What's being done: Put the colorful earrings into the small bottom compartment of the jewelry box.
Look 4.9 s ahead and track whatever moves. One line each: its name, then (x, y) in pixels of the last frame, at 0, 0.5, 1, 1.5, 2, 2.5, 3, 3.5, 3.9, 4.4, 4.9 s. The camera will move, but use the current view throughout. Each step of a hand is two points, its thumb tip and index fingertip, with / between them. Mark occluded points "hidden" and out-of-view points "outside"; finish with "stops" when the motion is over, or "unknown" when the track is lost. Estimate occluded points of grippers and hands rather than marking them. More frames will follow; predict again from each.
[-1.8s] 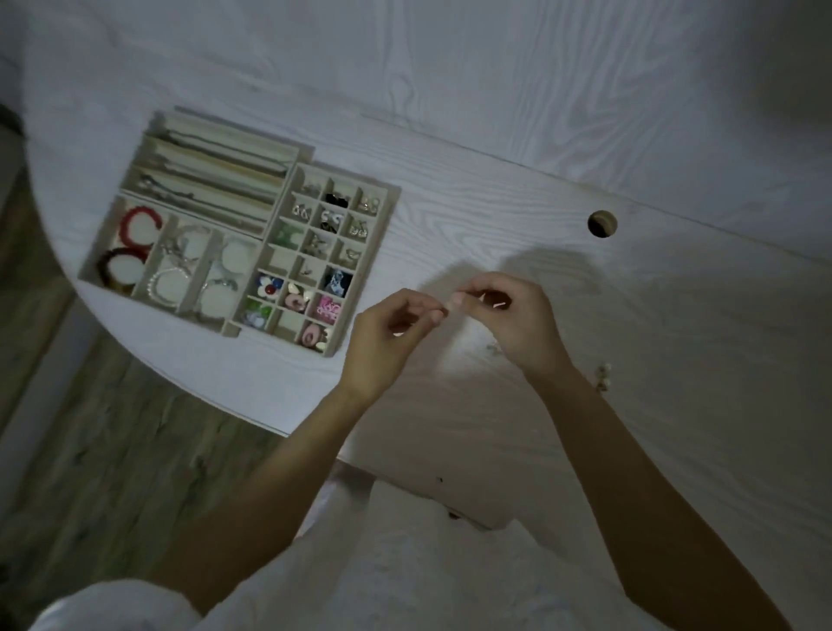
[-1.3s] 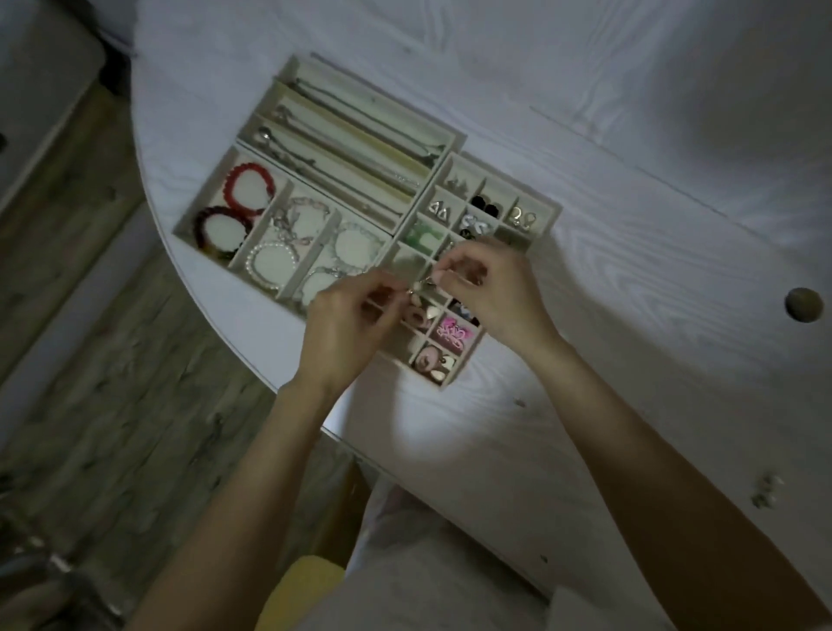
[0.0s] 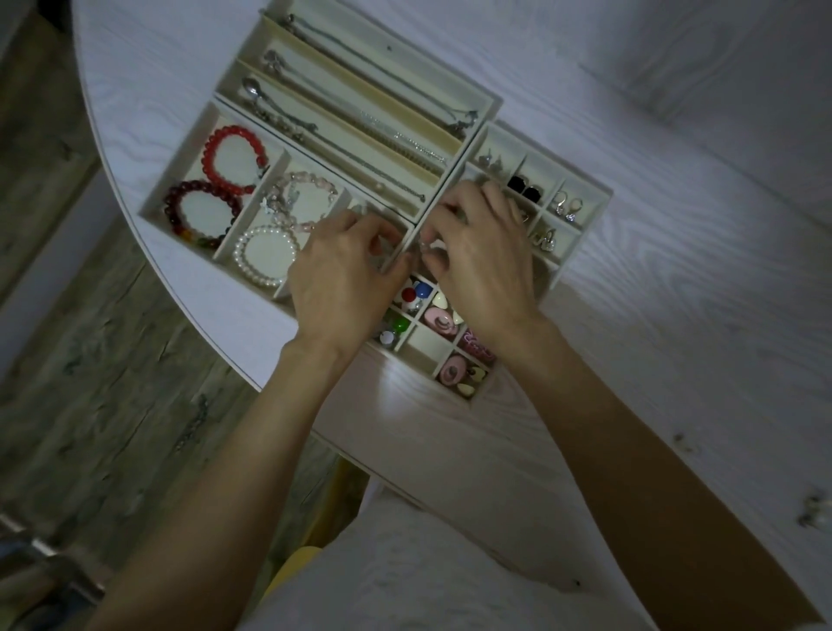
pale translucent earring: (684, 444) (684, 444) (695, 451) (703, 457) (693, 452) (574, 389) (431, 263) (430, 267) hidden hidden hidden
left hand: (414, 245)/(394, 231) (400, 261)/(395, 242) (648, 403)/(657, 397) (688, 454)/(697, 431) (695, 452)/(678, 438) (561, 388)/(553, 369) (433, 248)/(432, 242) (392, 269)/(405, 257) (416, 268)/(422, 266) (420, 252)/(433, 256) (394, 252)/(413, 251)
right hand: (430, 258)/(434, 238) (433, 263)/(421, 260) (707, 432)/(690, 417) (782, 503)/(798, 476) (703, 476)/(722, 456) (575, 388)/(581, 384) (438, 273)/(449, 276) (456, 248)/(444, 252) (457, 271)/(447, 272) (450, 269)/(442, 278) (456, 269)/(438, 269)

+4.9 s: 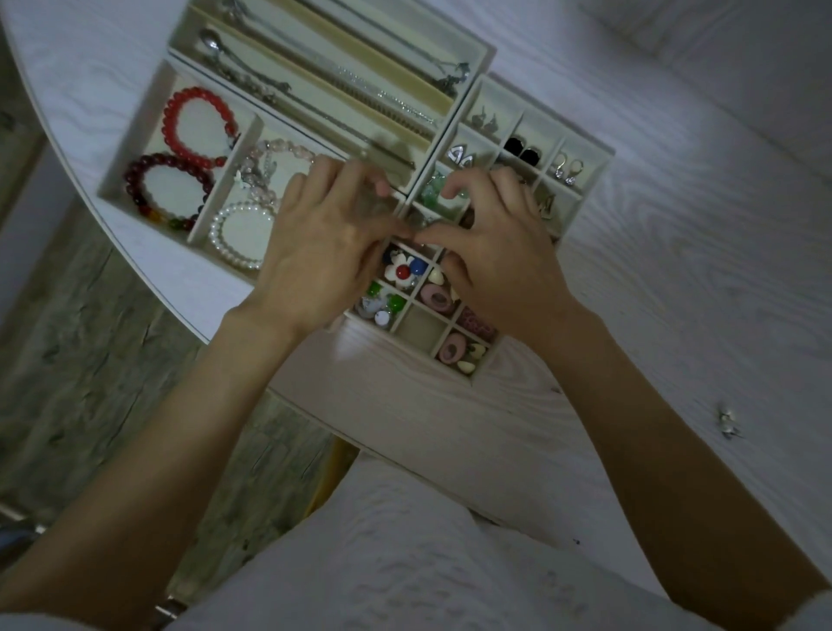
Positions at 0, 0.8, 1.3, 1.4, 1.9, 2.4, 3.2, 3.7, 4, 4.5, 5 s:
pearl earring: (725, 415) (725, 415) (725, 415) (725, 415) (725, 415) (725, 415) (725, 415) (778, 454) (733, 408) (432, 333) (417, 339)
left hand: (386, 225)/(405, 223) (387, 227)/(405, 221) (375, 229)/(404, 214) (370, 229)/(399, 214) (386, 239)/(398, 212) (386, 240)/(395, 211) (679, 423)/(697, 376) (695, 415)/(712, 396) (567, 391)/(571, 362) (366, 343)/(353, 307) (359, 319)/(341, 282)
right hand: (452, 241)/(433, 241) (447, 238)/(440, 240) (451, 235)/(442, 228) (452, 239)/(444, 236) (438, 239)/(437, 245) (422, 235)/(423, 237) (707, 438)/(726, 419) (778, 458)/(775, 447) (730, 410)/(732, 402) (436, 325)/(412, 297) (459, 305)/(452, 298)

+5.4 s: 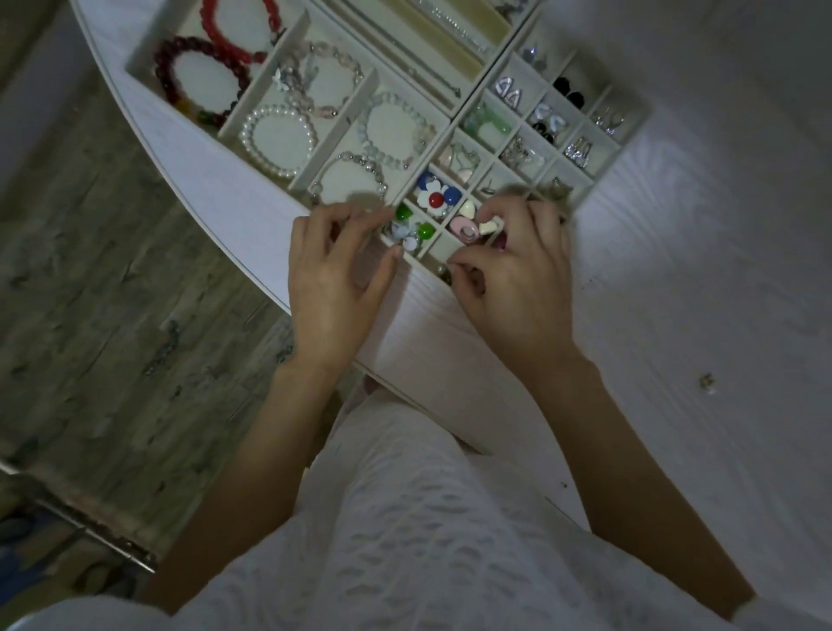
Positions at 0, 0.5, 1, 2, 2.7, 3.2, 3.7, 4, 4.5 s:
pearl earring: (445, 271) (436, 258) stops
small metal stud earring: (566, 337) (566, 337) (566, 337) (566, 337) (566, 337) (566, 337) (575, 342) (599, 312) (505, 203)
left hand: (391, 240)/(380, 208) (392, 237)/(381, 205) (388, 237)/(380, 207) (387, 236)/(378, 206) (394, 241)/(388, 210) (448, 293)/(458, 284) (458, 294)/(456, 286) (447, 264)/(452, 237) (405, 202)/(400, 164)
right hand: (457, 261)/(463, 263) (457, 237)/(455, 239) (459, 257)/(446, 240) (457, 249)/(454, 238) (457, 246)/(463, 249) (582, 363)/(597, 343) (575, 348)/(580, 347) (601, 322)/(593, 302) (513, 195)/(504, 188)

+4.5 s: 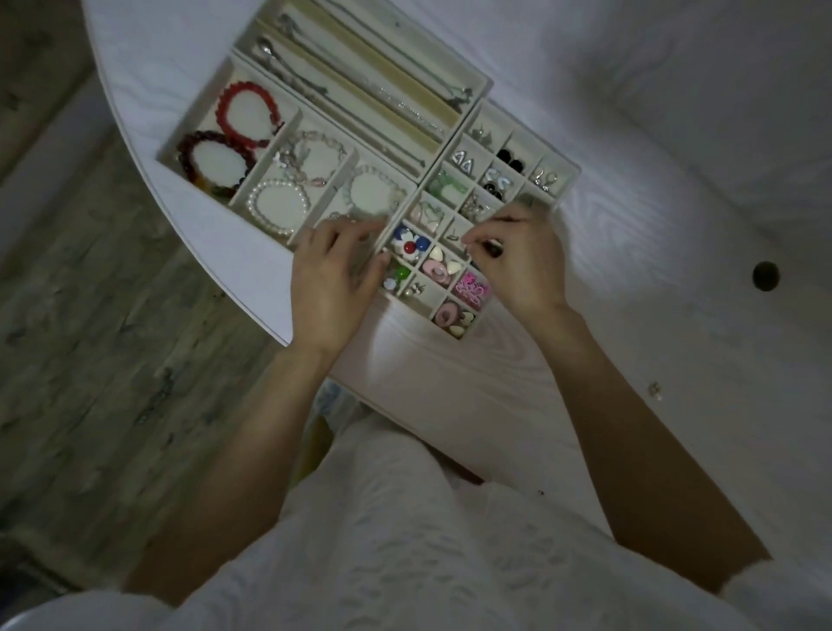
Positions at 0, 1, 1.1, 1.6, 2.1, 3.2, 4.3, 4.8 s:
left hand: (382, 249)/(377, 220) (374, 238)/(372, 218) (373, 238)/(373, 219) (368, 236)/(367, 221) (372, 245)/(377, 234) stops
right hand: (472, 240)/(464, 234) (484, 240)/(473, 230) (485, 246)/(472, 232) (471, 243)/(483, 239) (495, 227)/(485, 240) (488, 246)/(466, 244) (469, 230)/(469, 230) (476, 230)/(479, 231)

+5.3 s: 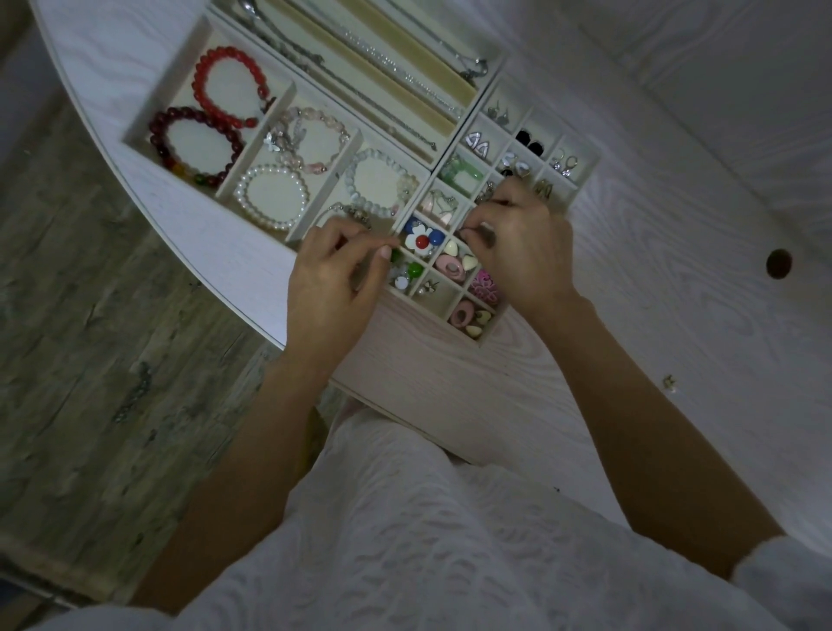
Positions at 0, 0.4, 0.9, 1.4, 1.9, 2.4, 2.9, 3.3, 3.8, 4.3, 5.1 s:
pearl earring: (670, 384) (670, 384) (663, 376) (556, 336) (439, 295) (439, 297) (438, 297) (447, 305) (442, 300) (436, 294) hidden
left hand: (381, 244)/(390, 234) (421, 263)/(419, 248) (530, 335)/(519, 306) (449, 316)/(451, 297) (387, 297)/(374, 268) (378, 273)/(370, 249) (366, 269)/(359, 262) (436, 304)/(432, 298) (397, 299)/(396, 285) (405, 295)/(396, 281) (405, 292)/(396, 280)
right hand: (468, 229)/(471, 225) (553, 243)/(552, 235) (651, 375)/(655, 359) (553, 325)/(539, 323) (445, 299)/(446, 294) (481, 278)/(473, 270) (449, 292)/(458, 282) (461, 295)/(460, 288) (451, 295)/(452, 288) (443, 295)/(446, 287) (444, 268)/(448, 271)

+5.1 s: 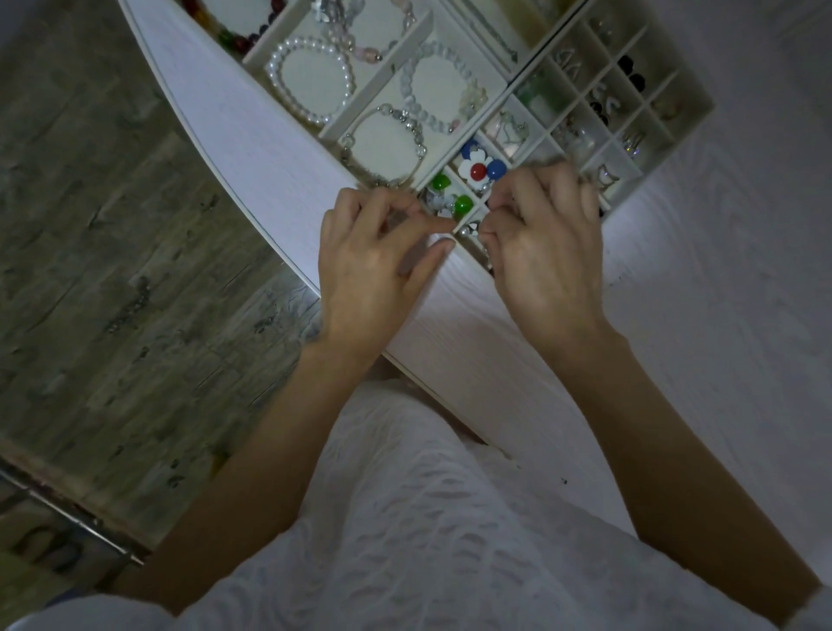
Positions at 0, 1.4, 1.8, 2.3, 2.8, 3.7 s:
right hand: (496, 211)/(499, 218) (494, 245)/(491, 246) (503, 228)/(499, 229) (495, 225)/(495, 230) (489, 219)/(487, 218) (486, 248)/(490, 235)

